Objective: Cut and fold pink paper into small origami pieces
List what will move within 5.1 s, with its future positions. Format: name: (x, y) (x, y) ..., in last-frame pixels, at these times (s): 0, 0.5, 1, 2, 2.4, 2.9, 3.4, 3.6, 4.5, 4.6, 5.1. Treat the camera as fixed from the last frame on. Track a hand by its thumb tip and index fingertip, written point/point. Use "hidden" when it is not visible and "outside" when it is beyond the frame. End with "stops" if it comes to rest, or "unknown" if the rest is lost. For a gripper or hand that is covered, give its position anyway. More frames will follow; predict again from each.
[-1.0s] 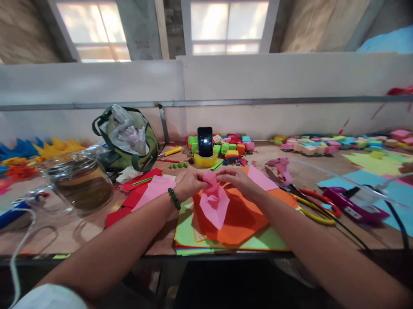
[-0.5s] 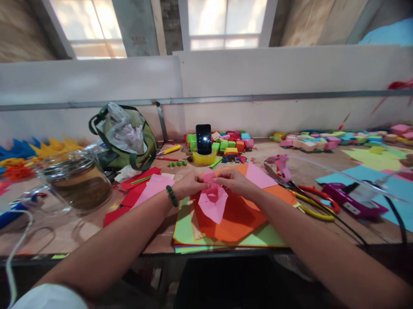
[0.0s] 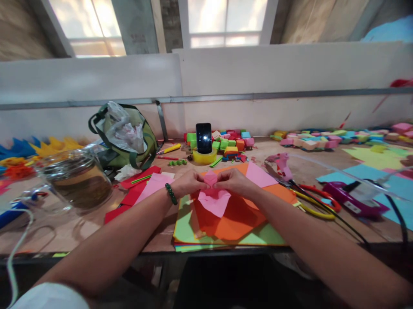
partly folded pink paper: (214, 195) (212, 192) (214, 183) (224, 193) (223, 195) (226, 197) (224, 194) (223, 198) (221, 199) (215, 196) (218, 197)
left hand: (210, 188)/(208, 191) (213, 176)/(215, 178) (212, 170)/(215, 170) (212, 181)/(212, 184) (214, 185)/(215, 184) (215, 183)/(211, 186) (210, 185)/(209, 187) (211, 184)/(207, 187) (208, 187)/(214, 177) (207, 183)/(210, 160) (212, 186)/(215, 167)
right hand: (215, 187)/(216, 188) (227, 155)/(221, 169) (221, 170)/(220, 168) (220, 179)/(220, 180) (222, 182)/(219, 182) (223, 185)/(219, 185) (222, 187)/(221, 185) (215, 189)/(216, 187) (213, 183)/(219, 178) (218, 170)/(219, 173) (217, 182)/(223, 184)

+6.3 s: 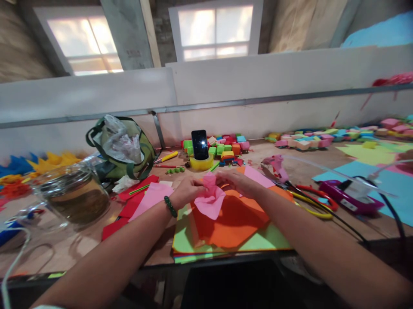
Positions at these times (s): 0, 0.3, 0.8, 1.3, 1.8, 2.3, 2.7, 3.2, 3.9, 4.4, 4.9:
partly folded pink paper: (210, 197) (214, 200) (214, 204) (215, 205) (215, 208) (218, 209) (215, 209) (215, 204) (212, 211) (210, 212) (208, 212)
left hand: (208, 192)/(210, 196) (208, 196)/(212, 199) (211, 195)/(208, 201) (209, 198)/(206, 201) (206, 197)/(207, 204) (205, 197)/(203, 205) (209, 196)/(208, 203) (208, 192)/(202, 200) (206, 196)/(201, 203) (206, 198)/(207, 201) (208, 197)/(207, 203)
right hand: (214, 177)/(212, 185) (214, 194)/(215, 193) (214, 193)/(217, 194) (211, 194)/(212, 194) (213, 197)/(212, 198) (213, 198)/(212, 198) (214, 195)/(215, 197) (212, 190)/(216, 192) (212, 181)/(219, 189) (211, 194)/(214, 196) (213, 195)/(215, 197)

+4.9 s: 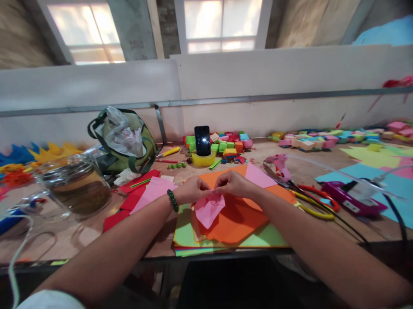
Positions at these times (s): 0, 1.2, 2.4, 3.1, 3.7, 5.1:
partly folded pink paper: (210, 208) (210, 186) (213, 180) (207, 168) (219, 192) (216, 194)
left hand: (210, 193)/(208, 199) (205, 171)/(211, 168) (200, 167)/(221, 167) (210, 181)/(213, 181) (209, 193)/(206, 196) (203, 187)/(205, 188)
right hand: (215, 192)/(217, 193) (228, 162)/(226, 160) (223, 170)/(221, 167) (213, 179)/(213, 174) (219, 187)/(217, 181) (220, 188)/(217, 189)

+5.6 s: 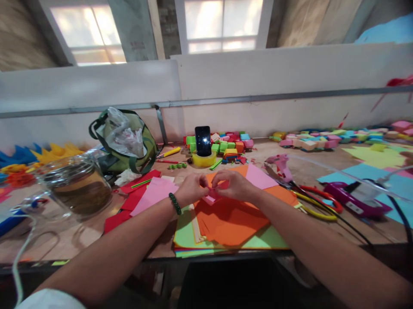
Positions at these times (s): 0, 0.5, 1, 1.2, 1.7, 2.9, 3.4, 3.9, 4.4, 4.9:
partly folded pink paper: (211, 197) (217, 193) (217, 186) (217, 186) (219, 176) (215, 182) (216, 181) (215, 182) (215, 190) (215, 188)
left hand: (205, 190)/(206, 189) (204, 188)/(206, 187) (205, 186)/(207, 186) (205, 184)/(207, 183) (203, 178)/(206, 182) (209, 181)/(210, 185) (207, 181)/(208, 183) (209, 183)/(209, 184) (206, 190)/(210, 179) (202, 186)/(206, 183)
right hand: (218, 191)/(216, 190) (226, 185)/(223, 185) (224, 187)/(215, 178) (228, 182)/(217, 170) (229, 174)/(222, 172) (221, 179)/(218, 178) (223, 178)/(223, 181) (222, 179)/(218, 180) (221, 185)/(220, 189) (218, 185)/(226, 189)

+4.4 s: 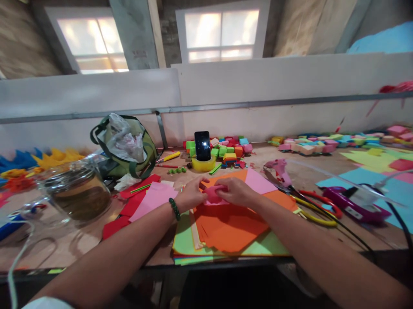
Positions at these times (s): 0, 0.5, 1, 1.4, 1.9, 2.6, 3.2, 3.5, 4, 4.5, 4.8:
partly folded pink paper: (214, 195) (214, 193) (214, 198) (215, 201) (213, 191) (217, 184) (212, 184) (214, 187) (214, 189) (216, 183) (215, 182)
left hand: (205, 195)/(209, 184) (201, 191)/(205, 188) (205, 189)/(205, 191) (206, 192)/(210, 194) (207, 187)/(208, 188) (209, 186)/(209, 190) (206, 187)/(208, 179) (203, 187)/(209, 184) (206, 188)/(208, 185) (206, 186)/(203, 189) (207, 185)/(203, 188)
right hand: (221, 190)/(219, 194) (218, 190)/(226, 193) (215, 190)/(217, 192) (213, 192)/(211, 195) (217, 188)/(216, 191) (230, 175)/(225, 178) (218, 180)/(216, 180) (215, 182)/(212, 182) (218, 181)/(215, 185) (215, 187)/(215, 177) (215, 192)/(217, 175)

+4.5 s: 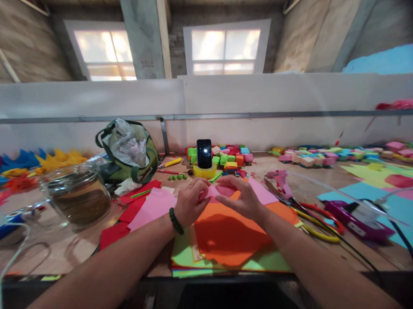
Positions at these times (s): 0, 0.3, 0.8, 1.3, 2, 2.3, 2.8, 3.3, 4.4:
right hand: (217, 196)/(216, 185) (216, 201)/(219, 184) (226, 192)/(221, 190) (228, 193)/(221, 198) (226, 194)/(218, 200) (225, 196)/(217, 202) (228, 191)/(220, 191) (219, 196)/(221, 188) (228, 188)/(220, 187)

